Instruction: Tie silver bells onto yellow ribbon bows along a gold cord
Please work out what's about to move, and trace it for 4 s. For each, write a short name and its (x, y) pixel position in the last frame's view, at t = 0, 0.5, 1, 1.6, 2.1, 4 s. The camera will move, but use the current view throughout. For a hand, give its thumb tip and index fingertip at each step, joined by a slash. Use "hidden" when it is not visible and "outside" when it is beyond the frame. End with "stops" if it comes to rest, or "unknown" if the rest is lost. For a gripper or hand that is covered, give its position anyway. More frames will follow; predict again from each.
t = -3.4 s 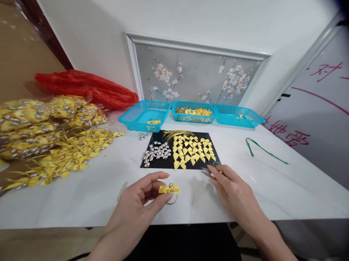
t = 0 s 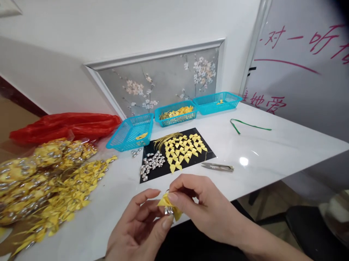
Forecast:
yellow ribbon bow with silver bell and cord loop: (170, 204) (170, 209) (152, 221) (110, 250) (103, 259) hidden
right hand: (170, 195)/(172, 206) (166, 199)/(171, 207) (142, 209)/(156, 216) (98, 239)/(119, 244) (93, 248)/(116, 252) (203, 154)/(201, 158)

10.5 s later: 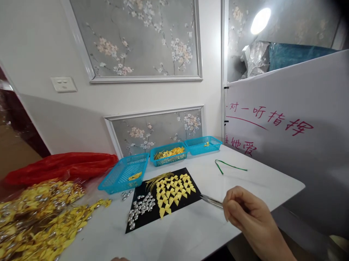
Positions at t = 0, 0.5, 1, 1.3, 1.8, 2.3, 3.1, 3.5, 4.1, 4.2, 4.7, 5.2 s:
yellow ribbon bow: (162, 212) (162, 212) (162, 212) (166, 210) (173, 209) (153, 244) (156, 244) (162, 246) (161, 251) (161, 252) (162, 249) (154, 241)
right hand: (224, 197)/(230, 214) (242, 190)/(243, 200) (237, 187)/(239, 195) (261, 189)/(263, 191) (223, 209)/(222, 219) (181, 233)/(172, 239) (177, 233)/(165, 249) (176, 240)/(167, 250) (176, 247)/(167, 257) (177, 246)/(166, 257) (182, 239)/(168, 233) (175, 252)/outside

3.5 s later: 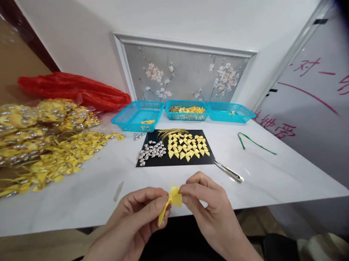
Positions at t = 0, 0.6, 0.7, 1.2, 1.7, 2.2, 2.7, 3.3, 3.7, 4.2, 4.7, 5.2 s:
yellow ribbon bow: (171, 201) (167, 210) (166, 212) (166, 203) (157, 191) (145, 182) (159, 188) stops
small silver bell: hidden hidden hidden (139, 165) (139, 165) (139, 165) (139, 165) (140, 162) (154, 183) (159, 193) hidden hidden
needle with thin gold thread: hidden hidden hidden hidden hidden hidden (199, 195) (189, 199) (168, 194) (164, 195) (175, 188) (187, 180)
left hand: (171, 199)/(167, 198) (174, 199)/(171, 205) (175, 200)/(172, 210) (169, 194)/(170, 199) (161, 186)/(162, 188) (144, 179)/(146, 183) (146, 173)/(149, 174) (145, 163)/(143, 161) (157, 182)/(155, 181) (158, 195)/(158, 187) (160, 201)/(175, 199) (157, 197)/(174, 198)
right hand: (183, 193)/(172, 200) (182, 199)/(171, 207) (183, 199)/(170, 206) (190, 193)/(176, 185) (186, 211)/(176, 230) (259, 176)/(262, 179) (237, 179)/(232, 178) (221, 182)/(214, 184) (179, 195)/(169, 198) (170, 199)/(158, 202) (170, 195)/(167, 199) (171, 198)/(160, 195)

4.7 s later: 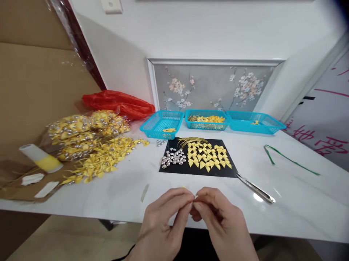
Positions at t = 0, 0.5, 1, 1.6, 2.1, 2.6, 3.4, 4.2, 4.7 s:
yellow ribbon bow: (188, 190) (188, 190) (188, 190) (186, 189) (188, 184) (195, 187) (193, 190) (195, 192) (194, 193)
small silver bell: hidden hidden hidden (182, 196) (184, 195) (186, 197) (191, 199) (192, 200) hidden
needle with thin gold thread: (203, 192) (214, 186) (227, 180) (223, 181) (215, 193) hidden hidden hidden hidden
left hand: (187, 203)/(202, 203) (184, 198)/(200, 203) (180, 191)/(182, 193) (179, 187)/(179, 185) (184, 186)/(184, 188) (191, 194)/(190, 194) (186, 194)/(188, 196) (189, 196)/(191, 201) (185, 197)/(186, 197)
right hand: (198, 198)/(193, 202) (198, 202)/(187, 197) (230, 171)/(226, 180) (268, 164)/(265, 170) (239, 193)/(236, 192) (209, 205)/(192, 195) (211, 210)/(194, 203) (208, 207)/(194, 206) (207, 208)/(196, 211)

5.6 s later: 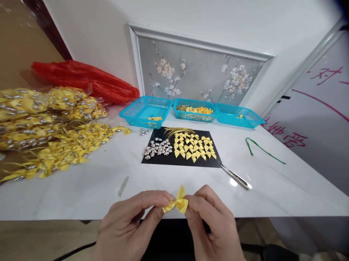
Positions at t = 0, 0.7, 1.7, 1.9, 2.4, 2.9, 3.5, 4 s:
yellow ribbon bow: (177, 202) (177, 205) (177, 205) (177, 201) (172, 188) (169, 186) (171, 188) (174, 189)
small silver bell: hidden (171, 196) hidden hidden (169, 200) (169, 194) (173, 196) (179, 196)
needle with thin gold thread: hidden hidden hidden hidden (173, 166) (178, 162) hidden hidden
left hand: (160, 201)/(169, 205) (168, 194)/(173, 192) (164, 201)/(160, 199) (164, 197)/(157, 185) (172, 186)/(162, 170) (169, 184)/(165, 178) (168, 191)/(172, 190) (170, 193)/(175, 191)
right hand: (192, 204)/(177, 215) (195, 206)/(175, 214) (182, 207)/(181, 205) (196, 197)/(184, 187) (171, 146)/(174, 154) (197, 114)/(200, 120) (176, 202)/(170, 201) (183, 201)/(172, 204)

